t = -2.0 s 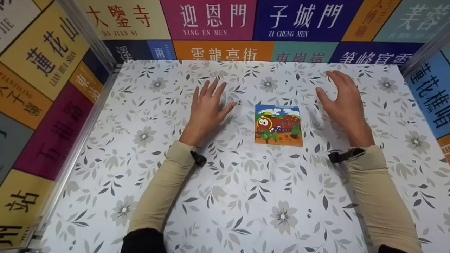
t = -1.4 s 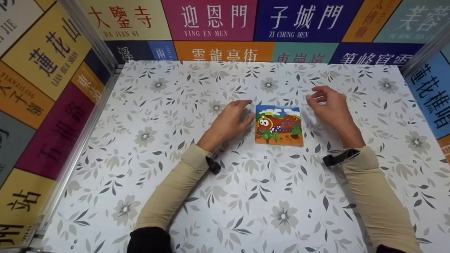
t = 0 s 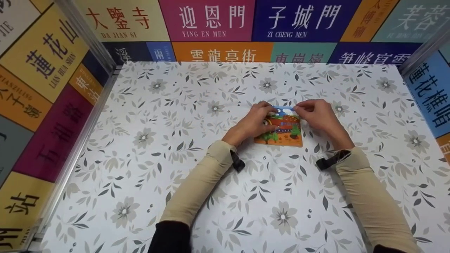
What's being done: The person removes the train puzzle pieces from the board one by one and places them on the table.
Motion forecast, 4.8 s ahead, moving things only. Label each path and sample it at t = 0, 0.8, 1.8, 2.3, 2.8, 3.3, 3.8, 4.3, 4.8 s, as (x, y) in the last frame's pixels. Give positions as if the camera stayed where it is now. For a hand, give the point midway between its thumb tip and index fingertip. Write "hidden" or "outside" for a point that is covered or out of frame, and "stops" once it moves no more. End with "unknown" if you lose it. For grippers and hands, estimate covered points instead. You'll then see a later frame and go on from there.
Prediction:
puzzle piece with white cloud and red rock: (290, 113) (290, 113) (290, 112) (290, 113) (290, 111) (289, 110) (289, 110) (287, 108) (272, 108)
left hand: (283, 116) (288, 112) (288, 112) (288, 111) (289, 112) (291, 108) (291, 109) (289, 107) (275, 106)

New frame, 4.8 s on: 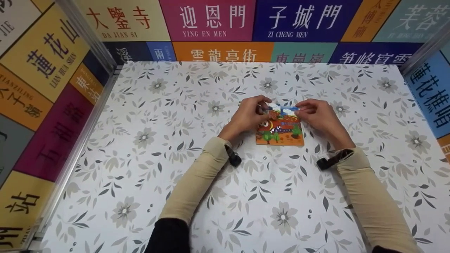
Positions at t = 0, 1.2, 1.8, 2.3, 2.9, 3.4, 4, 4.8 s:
puzzle piece with white cloud and red rock: (272, 108) (247, 112) (247, 112) hidden hidden hidden hidden hidden
left hand: (276, 106) (248, 109) (247, 108) (267, 115) (277, 113) (279, 113) (282, 115) (285, 112)

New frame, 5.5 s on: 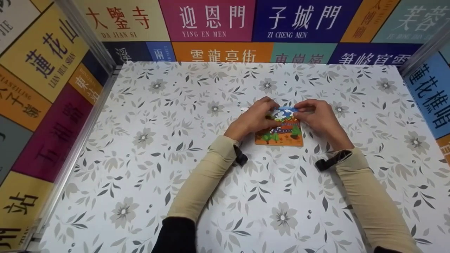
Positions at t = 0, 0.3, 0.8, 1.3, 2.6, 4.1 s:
puzzle piece with blue sky, clouds and green strip: (282, 112) (283, 112) (284, 112) (283, 110) (239, 107) (234, 112)
left hand: (285, 114) (286, 118) (286, 116) (285, 110) (242, 105) (242, 108)

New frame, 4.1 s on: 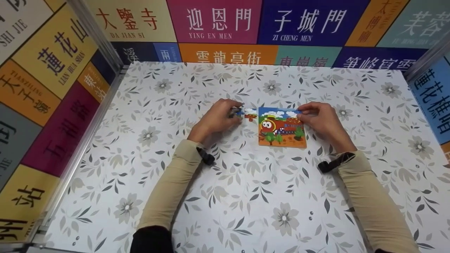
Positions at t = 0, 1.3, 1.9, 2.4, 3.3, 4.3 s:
left hand: (246, 109) (271, 114) (273, 114) (273, 111) (272, 107) (278, 110)

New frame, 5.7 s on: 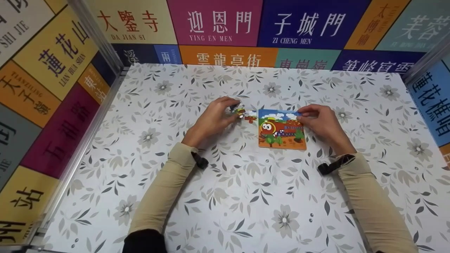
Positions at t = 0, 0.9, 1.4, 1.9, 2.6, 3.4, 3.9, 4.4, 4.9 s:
corner puzzle piece with cloud and green hill: (238, 112) (223, 113) stops
left hand: (244, 106) (226, 108) (225, 110) (227, 112) (234, 108) (267, 121) (287, 123) (294, 125) (295, 124)

